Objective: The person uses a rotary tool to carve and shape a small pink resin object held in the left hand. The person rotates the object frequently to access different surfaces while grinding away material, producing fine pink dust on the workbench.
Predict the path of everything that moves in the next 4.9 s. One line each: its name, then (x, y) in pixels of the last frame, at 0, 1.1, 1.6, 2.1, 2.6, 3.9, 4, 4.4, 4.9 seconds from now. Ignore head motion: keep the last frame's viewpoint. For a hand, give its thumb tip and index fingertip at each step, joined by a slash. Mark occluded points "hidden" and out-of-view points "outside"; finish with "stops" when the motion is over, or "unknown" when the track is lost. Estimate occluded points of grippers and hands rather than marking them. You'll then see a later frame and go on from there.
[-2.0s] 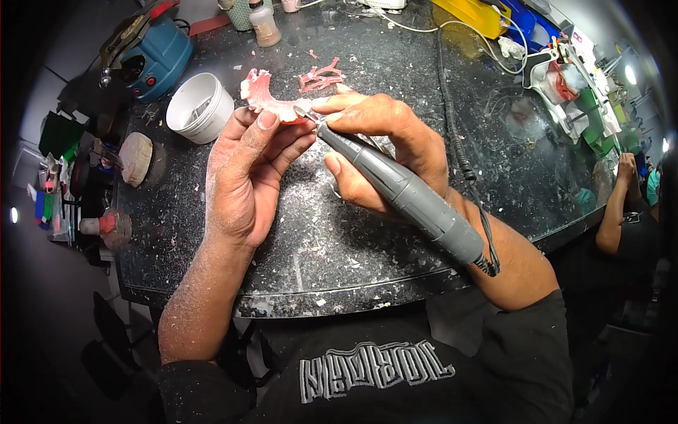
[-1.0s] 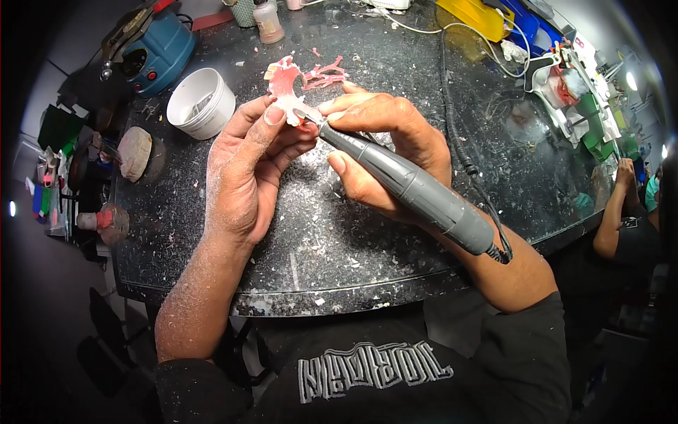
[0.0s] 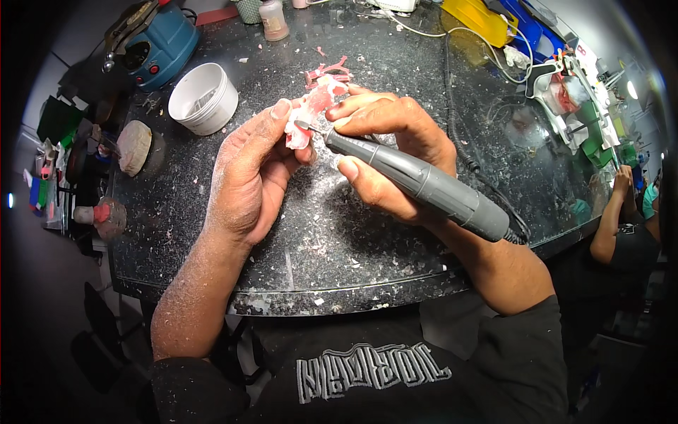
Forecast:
pink resin denture: (315, 107) (313, 117) (316, 102) (329, 106) (343, 115) (306, 102) stops
gray corded rotary tool: (420, 181) (417, 188) (451, 163) (444, 154) (439, 173) (442, 169) (442, 169) (434, 178) (441, 177)
left hand: (270, 106)/(303, 103) (274, 108)/(302, 99) (281, 105)/(300, 94) (314, 139)/(308, 101) (322, 149)/(318, 116) (309, 137)/(299, 98) (312, 137)/(301, 99) (315, 140)/(307, 104) (316, 139)/(307, 104)
right hand: (344, 168)/(344, 130) (340, 186)/(332, 147) (361, 121)/(374, 76) (356, 117)/(367, 73) (364, 114)/(367, 70) (348, 152)/(343, 115) (346, 148)/(347, 115) (344, 151)/(347, 120) (359, 152)/(358, 113)

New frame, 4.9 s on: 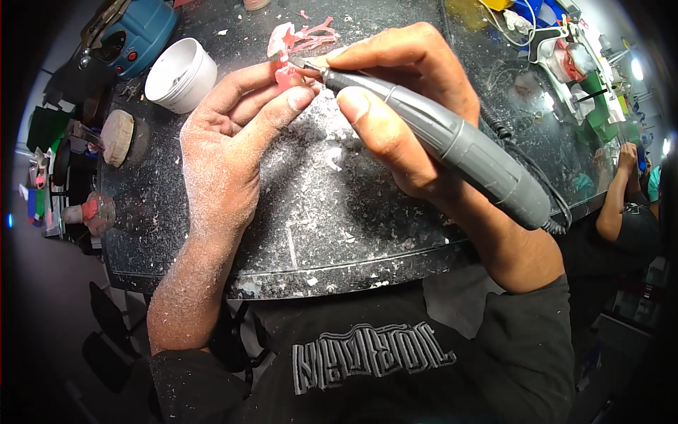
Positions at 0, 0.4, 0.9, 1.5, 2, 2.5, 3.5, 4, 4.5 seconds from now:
pink resin denture: (284, 57) (279, 73) (297, 83) (286, 73) (292, 79) (295, 71) (305, 69) (306, 66) (300, 66)
gray corded rotary tool: (445, 135) (424, 160) (414, 154) (451, 139) (420, 168) (414, 178) (398, 185) stops
left hand: (297, 101)/(286, 64) (292, 106)/(282, 82) (317, 120)/(300, 91) (279, 90)/(272, 59) (278, 91)/(277, 65) (277, 83)/(285, 56) (271, 86)/(295, 64) (272, 86)/(297, 63) (278, 85)/(290, 60)
right hand: (345, 109)/(341, 63) (322, 126)/(322, 81) (312, 107)/(313, 49) (339, 95)/(335, 34) (330, 131)/(334, 75) (330, 128)/(323, 81) (317, 132)/(313, 90) (317, 135)/(310, 93) (317, 139)/(309, 95)

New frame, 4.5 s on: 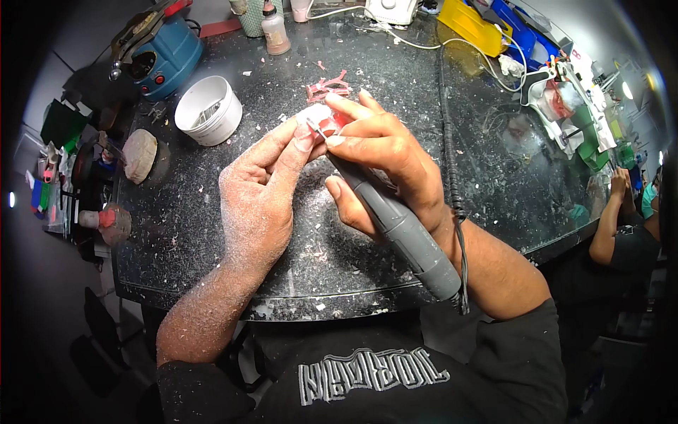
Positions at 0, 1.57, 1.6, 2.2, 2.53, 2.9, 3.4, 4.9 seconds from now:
pink resin denture: (320, 121) (314, 131) (314, 131) (315, 132) (320, 133) (324, 130) (325, 126) (341, 133)
gray corded rotary tool: (396, 223) (402, 228) (402, 228) (401, 229) (401, 228) (401, 230) (403, 231) (432, 164)
left hand: (302, 137)/(311, 114) (299, 148)/(299, 131) (299, 148)/(299, 131) (301, 149)/(294, 142) (305, 149)/(299, 144) (301, 148)/(298, 137) (297, 148)/(299, 133) (283, 121)/(310, 120)
right hand: (332, 185)/(331, 152) (334, 193)/(329, 157) (334, 193)/(330, 157) (336, 189)/(331, 155) (337, 186)/(331, 152) (336, 187)/(330, 154) (337, 186)/(329, 154) (355, 128)/(354, 98)

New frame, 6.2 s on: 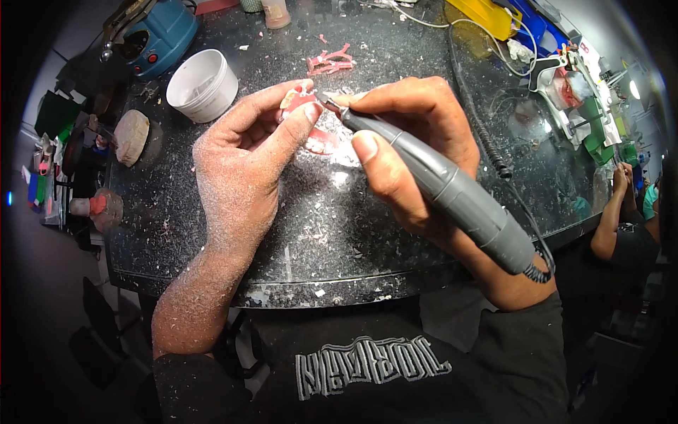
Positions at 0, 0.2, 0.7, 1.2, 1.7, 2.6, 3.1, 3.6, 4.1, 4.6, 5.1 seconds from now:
pink resin denture: (306, 117) (307, 118) (310, 116) (305, 119) (304, 122) (302, 121) (302, 119) (325, 114) (326, 106) (319, 80) (316, 81)
gray corded rotary tool: (440, 184) (435, 192) (436, 189) (440, 184) (439, 188) (439, 190) (439, 193) (444, 184) (431, 196) (424, 219) (423, 227)
left hand: (309, 114)/(304, 86) (315, 118)/(305, 84) (314, 118)/(303, 86) (299, 109)/(314, 85) (302, 110)/(318, 91) (305, 110)/(319, 90) (304, 112)/(319, 88) (311, 109)/(310, 78) (322, 140)/(304, 113) (312, 138)/(312, 109) (315, 138)/(314, 115)
right hand: (352, 144)/(361, 100) (354, 148)/(356, 108) (351, 146)/(356, 102) (357, 144)/(371, 96) (359, 146)/(365, 104) (354, 152)/(359, 112) (350, 153)/(360, 110) (354, 148)/(375, 94) (348, 160)/(369, 99) (341, 169)/(362, 124) (341, 172)/(352, 130)

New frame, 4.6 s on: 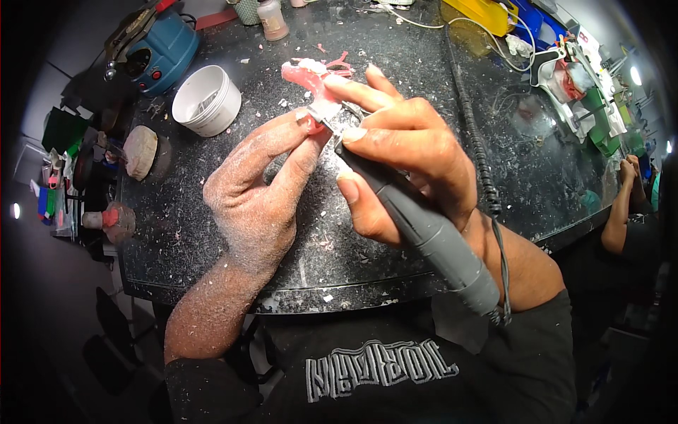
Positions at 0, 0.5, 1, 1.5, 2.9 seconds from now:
pink resin denture: (316, 93) (312, 93) (310, 93) (310, 93) (342, 99)
gray corded rotary tool: (421, 225) (420, 232) (419, 235) (416, 238) (452, 173)
right hand: (340, 180)/(353, 137) (341, 181)/(344, 143) (341, 180)/(342, 147) (339, 186)/(342, 151) (349, 121)/(370, 70)

